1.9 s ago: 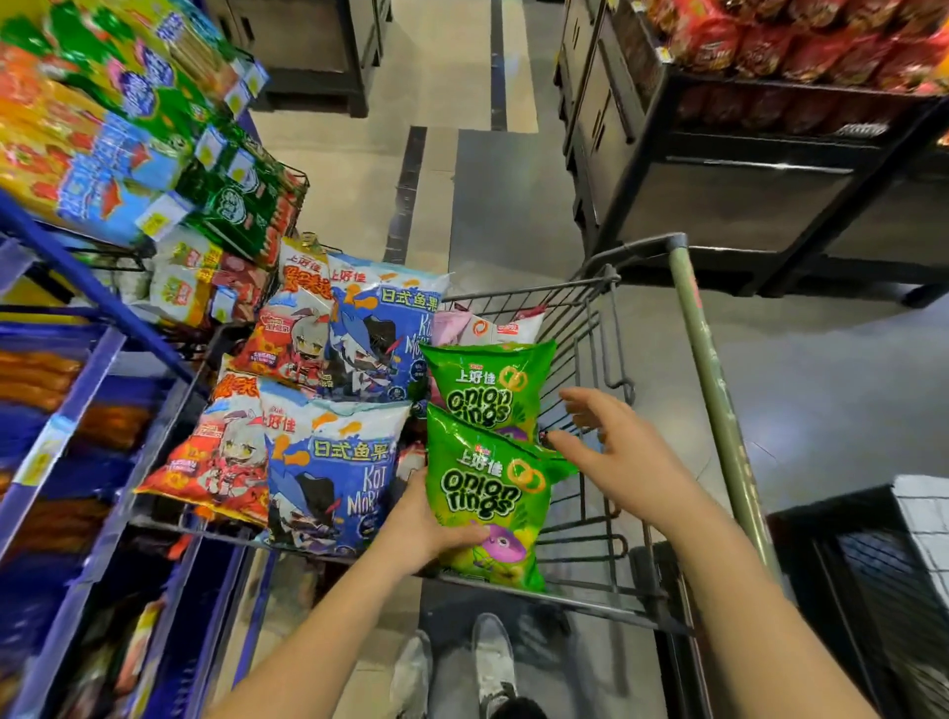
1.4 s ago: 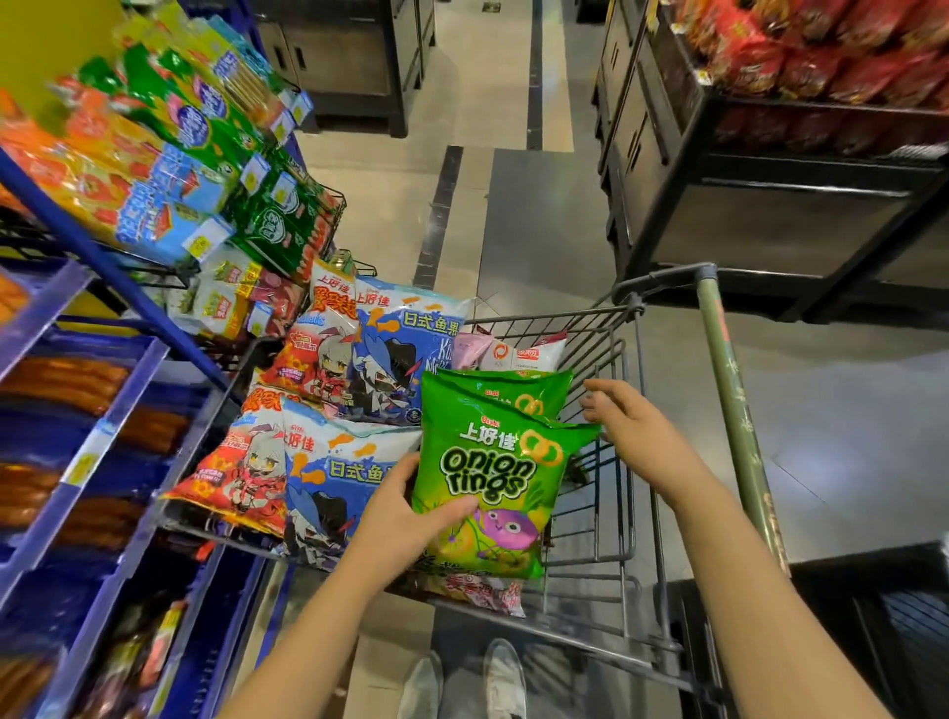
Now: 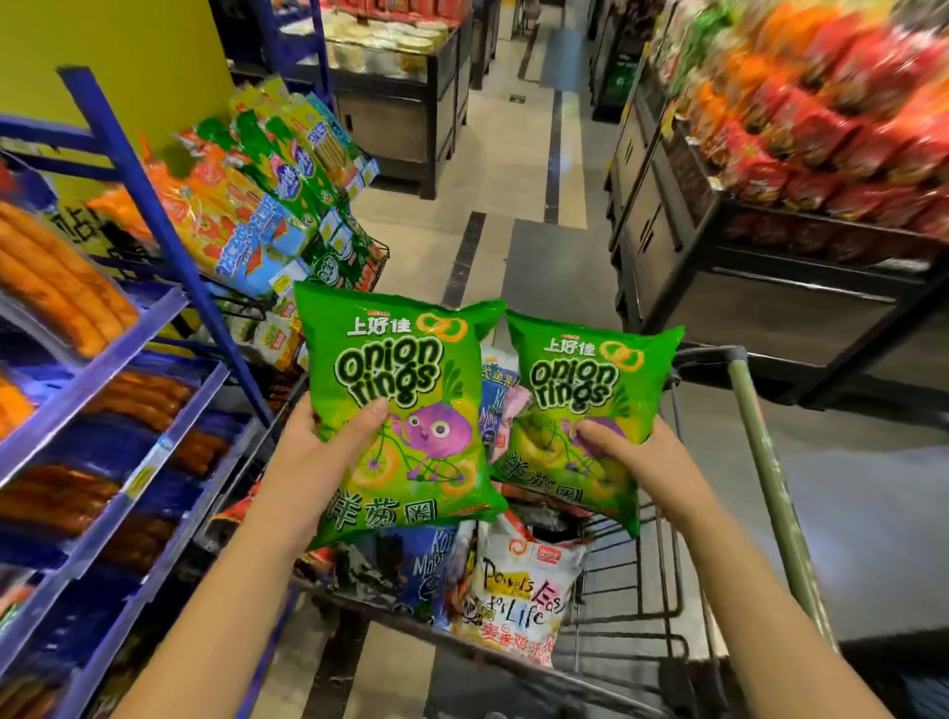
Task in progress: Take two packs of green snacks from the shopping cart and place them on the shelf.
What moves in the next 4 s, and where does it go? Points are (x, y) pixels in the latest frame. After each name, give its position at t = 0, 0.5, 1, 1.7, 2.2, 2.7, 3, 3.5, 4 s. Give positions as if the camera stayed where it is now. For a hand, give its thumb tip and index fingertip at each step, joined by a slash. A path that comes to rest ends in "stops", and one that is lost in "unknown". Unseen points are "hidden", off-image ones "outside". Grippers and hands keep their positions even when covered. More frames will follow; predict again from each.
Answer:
green onion rings bag: (397, 415) (245, 538) hidden hidden hidden hidden hidden hidden hidden
green onion rings bag: (581, 415) (478, 419) outside hidden hidden hidden hidden hidden hidden
left hand: (390, 403)/(367, 379) (206, 566)/(184, 506) unknown
right hand: (580, 427)/(589, 407) (495, 413)/(484, 393) outside unknown

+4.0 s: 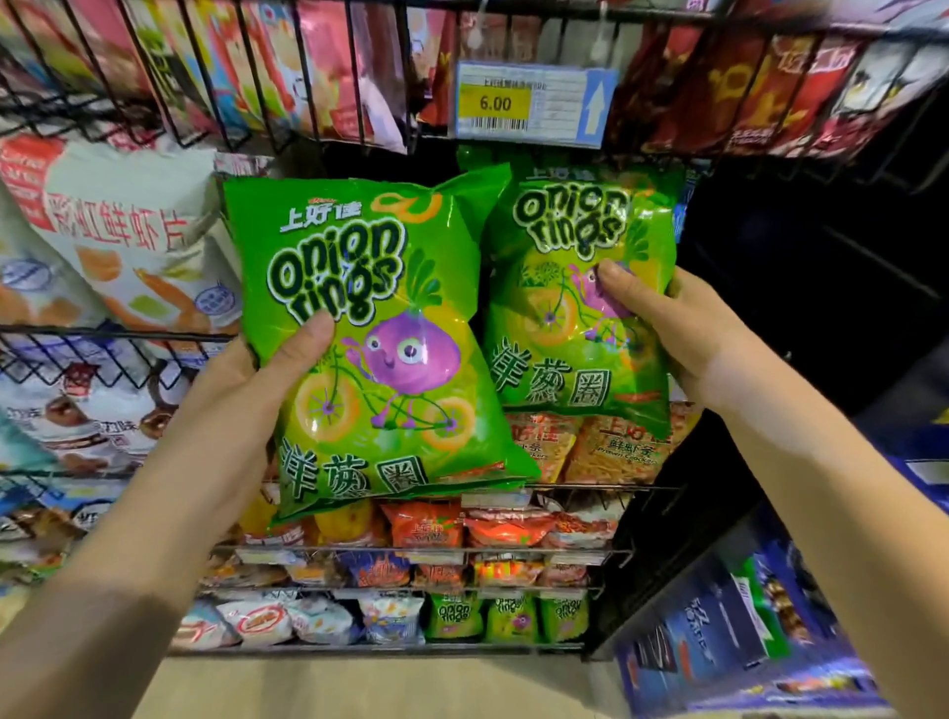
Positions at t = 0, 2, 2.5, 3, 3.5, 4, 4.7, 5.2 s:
green onion rings bag: (374, 344) (418, 267) (420, 255) (419, 251) (420, 238) (409, 217) (406, 202) (406, 204)
green onion rings bag: (578, 289) (535, 246) (544, 241) (551, 232) (543, 221) stops
left hand: (320, 330)/(341, 310) (405, 209)/(402, 246) (397, 196)/(398, 216) (390, 190)/(389, 203) (396, 213)/(386, 206) (381, 205)/(373, 188) (390, 203)/(374, 198) (419, 248)/(351, 204)
right hand: (598, 267)/(587, 282) (537, 210)/(553, 226) (515, 267)/(563, 239) (552, 256)/(575, 239) (481, 236)/(523, 255) (422, 258)/(449, 235) (423, 241)/(446, 227) (430, 265)/(451, 258)

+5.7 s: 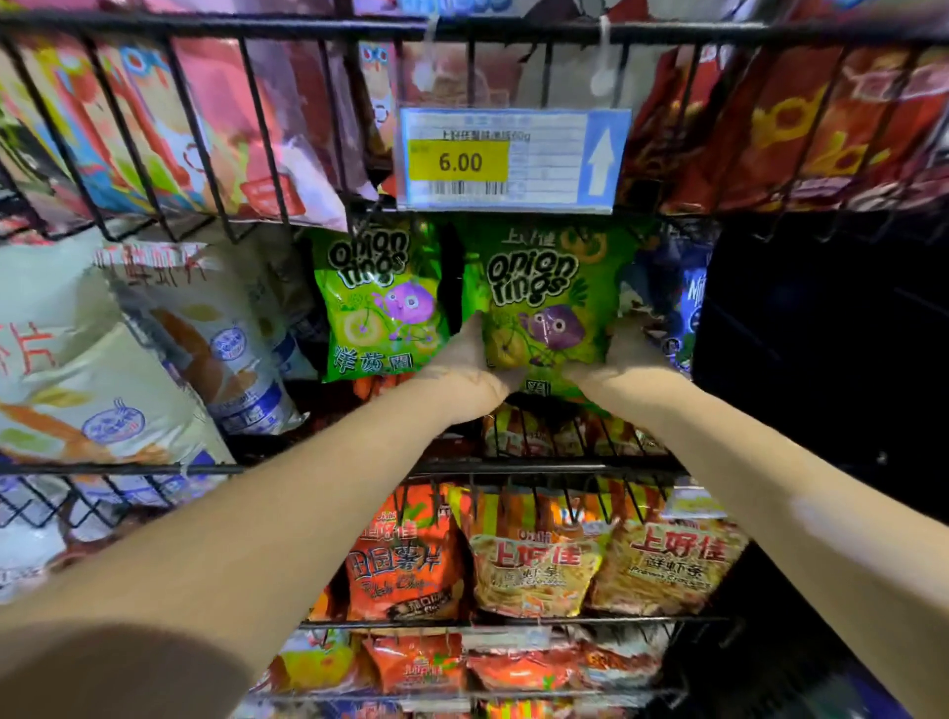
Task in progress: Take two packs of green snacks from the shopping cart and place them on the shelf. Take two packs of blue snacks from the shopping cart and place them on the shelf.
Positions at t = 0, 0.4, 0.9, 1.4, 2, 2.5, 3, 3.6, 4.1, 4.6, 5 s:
green onion rings bag: (541, 304) (525, 305) (522, 296) stops
left hand: (527, 373)/(484, 322) (517, 379)/(478, 328) (546, 404)/(494, 333) outside/(867, 488) unknown
right hand: (567, 368)/(585, 404) (539, 352)/(576, 339) (582, 395)/(613, 333) outside unknown

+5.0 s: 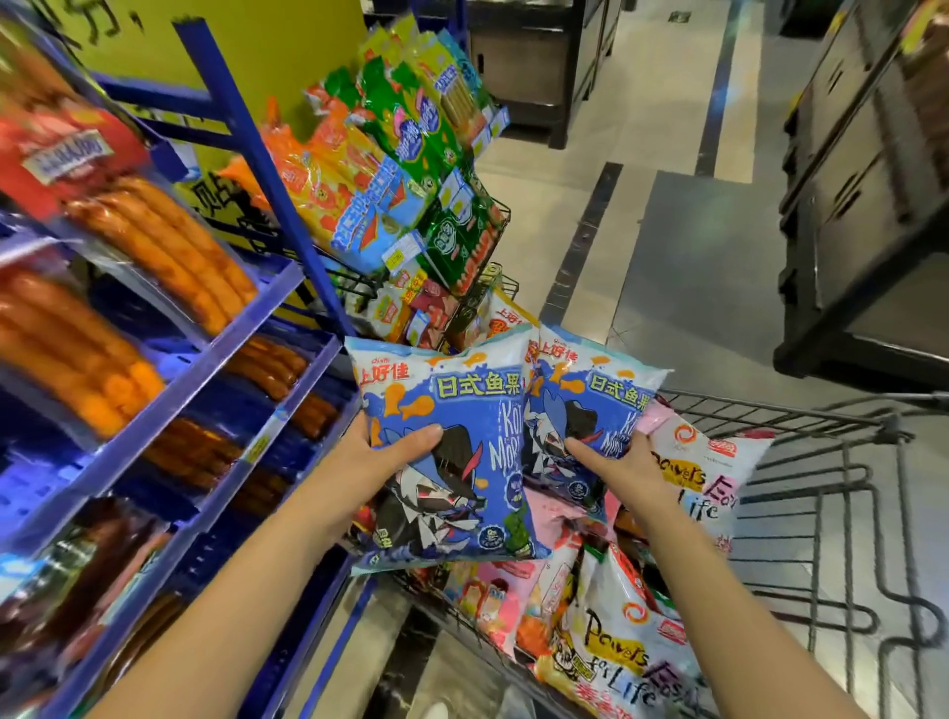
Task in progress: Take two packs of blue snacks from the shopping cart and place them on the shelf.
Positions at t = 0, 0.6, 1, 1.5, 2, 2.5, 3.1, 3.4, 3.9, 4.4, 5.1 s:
blue snack bag: (445, 452) (363, 465) (265, 500) outside hidden hidden hidden hidden hidden hidden hidden
blue snack bag: (581, 420) (580, 414) (513, 432) (369, 490) outside hidden hidden hidden hidden hidden outside
left hand: (437, 423)/(423, 388) (354, 420)/(357, 386) (244, 455)/(266, 407) outside/(49, 609) unknown
right hand: (566, 443)/(605, 426) (563, 439)/(593, 417) (521, 471)/(522, 440) (369, 543)/(376, 469) outside unknown

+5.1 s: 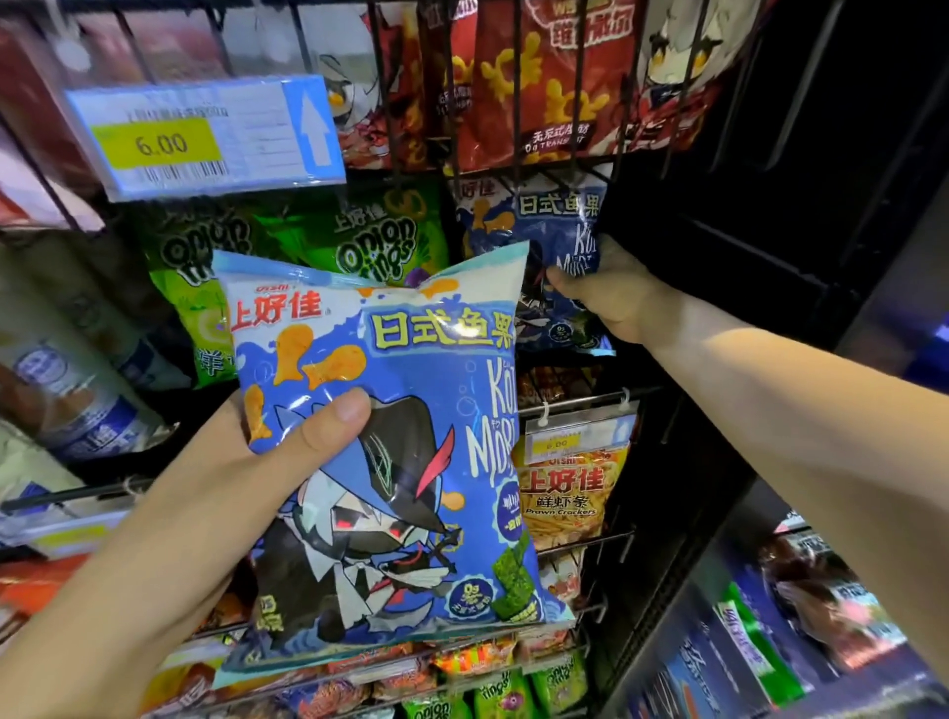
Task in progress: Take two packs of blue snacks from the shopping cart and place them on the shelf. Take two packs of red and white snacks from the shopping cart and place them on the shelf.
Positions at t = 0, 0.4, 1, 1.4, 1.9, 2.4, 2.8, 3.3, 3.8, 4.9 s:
blue snack bag: (389, 460) (413, 453) (533, 343) (541, 297) (547, 288) (560, 279) (558, 286) (561, 280) (635, 260) hidden
left hand: (359, 429)/(375, 363) (381, 406)/(397, 355) (543, 260)/(510, 296) (539, 215)/(503, 252) (574, 257)/(507, 250) (567, 278)/(504, 243) (568, 301)/(500, 269) (571, 331)/(487, 314) (635, 457)/(588, 271) unknown
right hand: (541, 278)/(562, 251) (589, 283)/(606, 244) (626, 238)/(596, 272) (580, 291)/(580, 261) (581, 325)/(600, 274) (576, 316)/(607, 290) (578, 338)/(618, 310) (592, 337)/(633, 313) (758, 423)/(740, 263) unknown

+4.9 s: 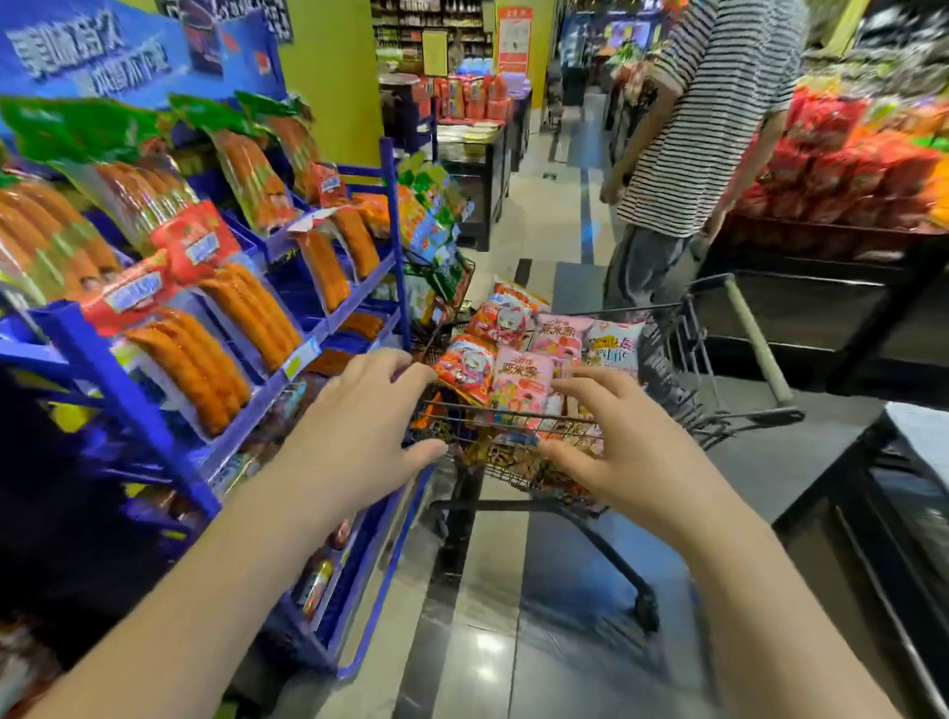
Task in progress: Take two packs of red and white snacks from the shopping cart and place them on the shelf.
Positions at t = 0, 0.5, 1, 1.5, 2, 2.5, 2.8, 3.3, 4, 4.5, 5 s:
red and white snack bag: (466, 366) (466, 366) (466, 366) (466, 366) (466, 363) (464, 391) (458, 384) (449, 365) (444, 293) (440, 297) (395, 296)
red and white snack bag: (507, 314) (507, 314) (507, 314) (507, 314) (507, 314) (506, 314) (506, 313) (508, 296) (531, 273) (533, 282) (486, 281)
left hand: (457, 437)/(440, 360) (550, 376)/(530, 328) (497, 321)/(486, 295) (476, 308)/(468, 291) (474, 325)/(459, 314) (473, 351)/(447, 367) (460, 353)/(451, 354) (449, 339)/(440, 341) (443, 274)/(441, 281) (442, 281)/(435, 286) (420, 269)/(388, 287)
right hand: (539, 439)/(547, 372) (618, 378)/(621, 337) (547, 314)/(552, 295) (518, 300)/(525, 289) (512, 307)/(516, 301) (513, 315)/(526, 318) (500, 299)/(512, 319) (502, 292)/(511, 294) (526, 257)/(537, 262) (533, 265)/(538, 270) (506, 248)/(490, 249)

